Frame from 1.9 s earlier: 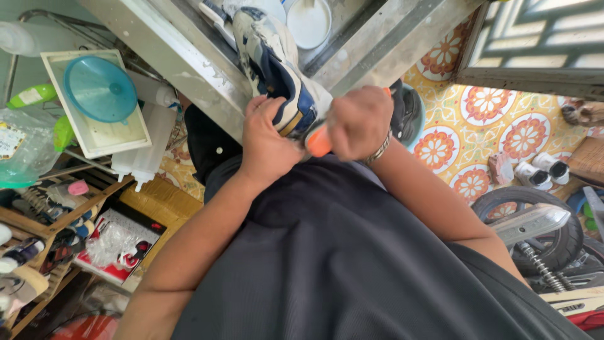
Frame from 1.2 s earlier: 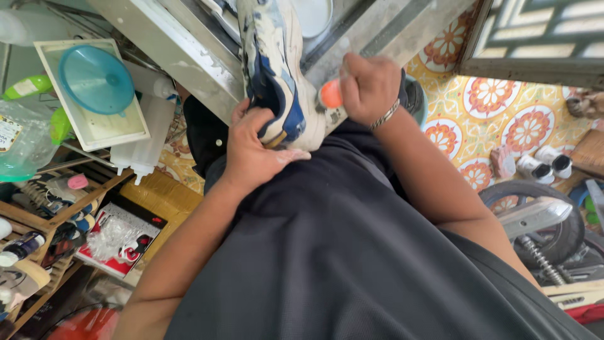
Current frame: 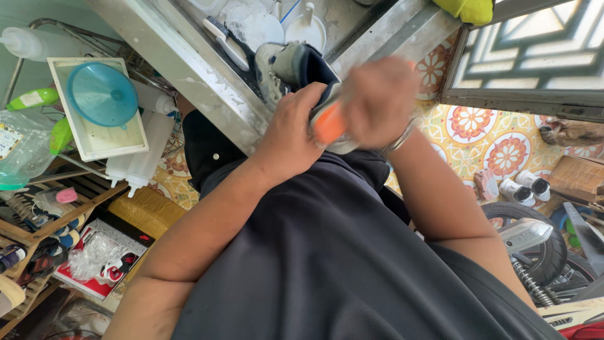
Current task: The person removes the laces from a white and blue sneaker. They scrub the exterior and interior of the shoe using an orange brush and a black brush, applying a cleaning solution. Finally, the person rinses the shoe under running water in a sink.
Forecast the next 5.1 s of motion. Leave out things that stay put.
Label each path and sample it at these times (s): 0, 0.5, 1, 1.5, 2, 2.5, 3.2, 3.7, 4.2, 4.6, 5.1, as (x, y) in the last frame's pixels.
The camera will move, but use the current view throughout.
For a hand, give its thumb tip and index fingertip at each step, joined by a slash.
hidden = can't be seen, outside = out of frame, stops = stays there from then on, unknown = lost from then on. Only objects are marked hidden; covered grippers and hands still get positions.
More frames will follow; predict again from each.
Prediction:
white and blue sneaker: (300, 77) (300, 79) (298, 84) (295, 85) (274, 86) (243, 80) (262, 84) (262, 81) (270, 83) (258, 82) (265, 86)
orange scrub brush: (332, 122) (333, 103) (336, 83) (327, 86) outside (325, 34) (333, 97) (332, 95) (359, 46) (322, 107) (343, 74)
left hand: (342, 127)/(331, 98) (330, 129)/(315, 88) (325, 132)/(307, 92) (319, 139)/(305, 104) (301, 141)/(268, 86) (263, 120)/(230, 76) (351, 113)/(335, 76) (347, 113)/(323, 89) (345, 117)/(319, 91) (340, 121)/(316, 98) (343, 120)/(322, 95)
right hand: (353, 94)/(361, 88) (345, 83)/(349, 74) (340, 75)/(345, 68) (326, 70)/(338, 63) outside (287, 54)/(292, 41) (362, 57)/(371, 60) (355, 71)/(366, 71) (367, 40)/(375, 43) (354, 82)/(361, 74) (361, 51)/(365, 37)

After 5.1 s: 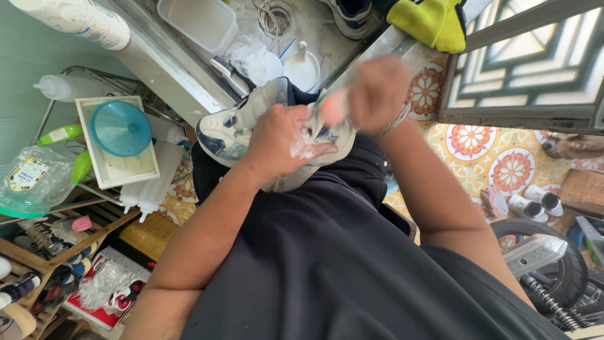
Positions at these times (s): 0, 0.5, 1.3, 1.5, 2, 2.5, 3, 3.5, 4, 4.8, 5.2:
white and blue sneaker: (264, 121) (265, 121) (284, 119) (270, 105) (280, 122) (276, 116) (277, 109) (281, 121) (280, 120) (270, 140) (268, 150)
orange scrub brush: (335, 107) (342, 105) (316, 117) (283, 153) (308, 119) (286, 148) (274, 160) (313, 129) (302, 142) (301, 134) (319, 108)
left hand: (336, 149)/(316, 126) (332, 155)/(308, 133) (303, 156)/(277, 125) (299, 161)/(283, 122) (299, 178)/(283, 151) (298, 173)/(285, 136) (301, 174)/(287, 140) (298, 178)/(283, 141) (295, 177)/(280, 148) (269, 165)/(264, 168) (271, 177)/(262, 186)
right hand: (351, 86)/(353, 74) (353, 80)/(359, 79) (326, 95)/(332, 104) (302, 135)/(308, 132) (316, 100)/(323, 105) (294, 130)/(294, 121) (291, 141)/(293, 133) (318, 110)/(325, 112) (312, 122)/(318, 120) (313, 116)/(315, 107) (327, 88)/(333, 88)

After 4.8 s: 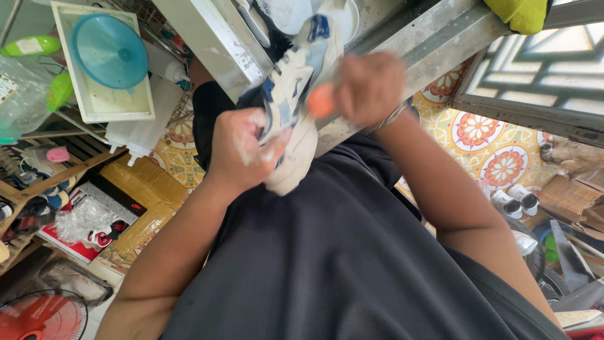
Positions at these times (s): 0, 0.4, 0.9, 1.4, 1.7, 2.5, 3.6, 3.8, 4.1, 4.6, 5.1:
white and blue sneaker: (293, 99) (290, 110) (286, 106) (285, 95) (281, 98) (282, 111) (281, 113) (277, 116) (270, 113) stops
orange scrub brush: (323, 99) (348, 74) (331, 100) (312, 115) (308, 114) (319, 112) (338, 77) (333, 83) (320, 94) (362, 34) (320, 106)
left hand: (287, 128)/(280, 130) (288, 142)/(275, 150) (275, 128)/(280, 127) (274, 123)/(276, 126) (272, 123)/(276, 120) (276, 144)/(261, 152) (269, 143)/(258, 147) (264, 144)/(251, 144) (256, 140)/(234, 143) (249, 139)/(224, 144) (251, 137)/(237, 139)
right hand: (341, 81)/(345, 72) (363, 52)/(371, 53) (348, 83)/(359, 81) (331, 100)/(338, 97) (332, 94)/(334, 79) (340, 95)/(340, 81) (356, 58)/(360, 60) (350, 60)/(355, 63) (335, 73)/(332, 61) (386, 12)/(390, 16) (336, 87)/(335, 73)

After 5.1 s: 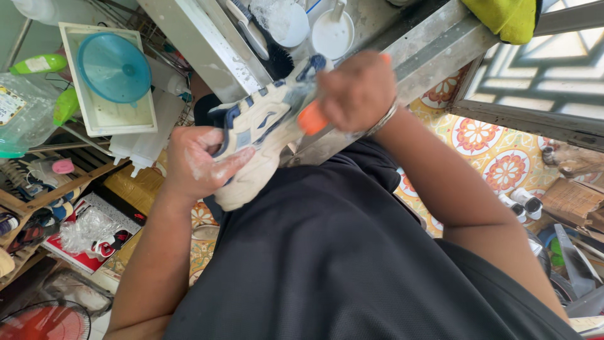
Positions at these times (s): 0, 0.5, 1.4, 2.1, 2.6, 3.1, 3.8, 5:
white and blue sneaker: (264, 125) (273, 125) (271, 101) (265, 106) (276, 100) (277, 99) (292, 85) (291, 83)
orange scrub brush: (315, 116) (329, 73) (357, 12) (346, 44) (338, 69) (320, 86) (336, 87) (282, 124)
left hand: (249, 150)/(235, 152) (268, 150)/(249, 157) (264, 156)/(255, 159) (257, 164)/(260, 139) (281, 130)/(297, 111) (305, 109)/(318, 88) (318, 107)/(325, 85) (321, 99)/(326, 76)
right hand: (329, 98)/(328, 84) (344, 51)/(352, 56) (352, 18)/(369, 9) (333, 41)/(336, 27) (346, 88)/(351, 81) (334, 104)/(339, 96) (349, 104)/(360, 102) (311, 135)/(310, 126)

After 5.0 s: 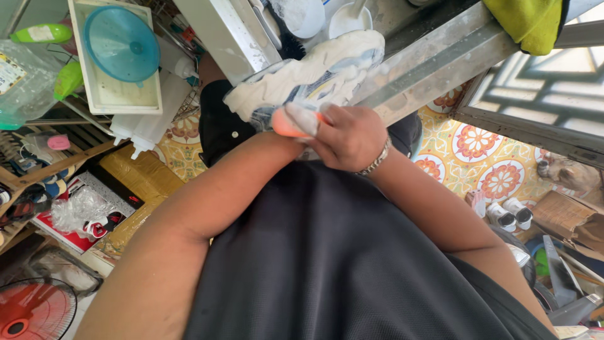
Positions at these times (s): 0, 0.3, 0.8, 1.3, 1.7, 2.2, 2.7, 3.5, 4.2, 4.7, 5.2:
white and blue sneaker: (307, 80) (302, 78) (304, 80) (305, 78) (299, 89) (306, 86) (308, 57) (322, 80) (321, 89) (324, 76) (317, 89)
orange scrub brush: (296, 121) (298, 121) (321, 109) (301, 122) (354, 68) (354, 70) (419, 44) (321, 86) (362, 58) (321, 102) (360, 63)
left hand: (336, 99)/(342, 76) (340, 96)/(346, 73) (344, 95)/(349, 72) (344, 93)/(349, 69) (343, 93)/(348, 71) (345, 92)/(348, 69) (335, 84)/(338, 61) (318, 84)/(324, 68) (328, 93)/(332, 75) (321, 90)/(326, 72) (324, 93)/(327, 74)
right hand: (325, 134)/(325, 125) (325, 133)/(323, 122) (333, 124)/(332, 106) (326, 128)/(337, 127) (359, 82)/(370, 92) (358, 92)/(359, 94) (408, 61)/(410, 42) (342, 104)/(345, 89) (365, 79)/(372, 82) (339, 128)/(336, 102) (364, 81)/(369, 79)

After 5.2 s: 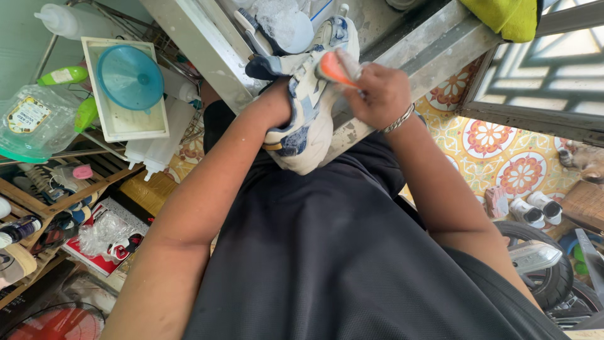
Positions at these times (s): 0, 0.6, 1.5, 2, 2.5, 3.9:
white and blue sneaker: (306, 96) (307, 93) (302, 104) (335, 78) (327, 80) (314, 86)
orange scrub brush: (339, 69) (328, 83) (371, 88) (365, 129) (365, 117) (416, 75)
left hand: (312, 100)/(314, 82) (318, 99)/(321, 79) (311, 154)/(299, 126) (368, 138)/(352, 112) (359, 137)/(353, 106) (335, 150)/(337, 121)
right hand: (344, 86)/(349, 83) (337, 100)/(332, 77) (369, 97)/(367, 87) (391, 111)/(397, 111) (390, 98)/(392, 98) (441, 65)/(422, 96)

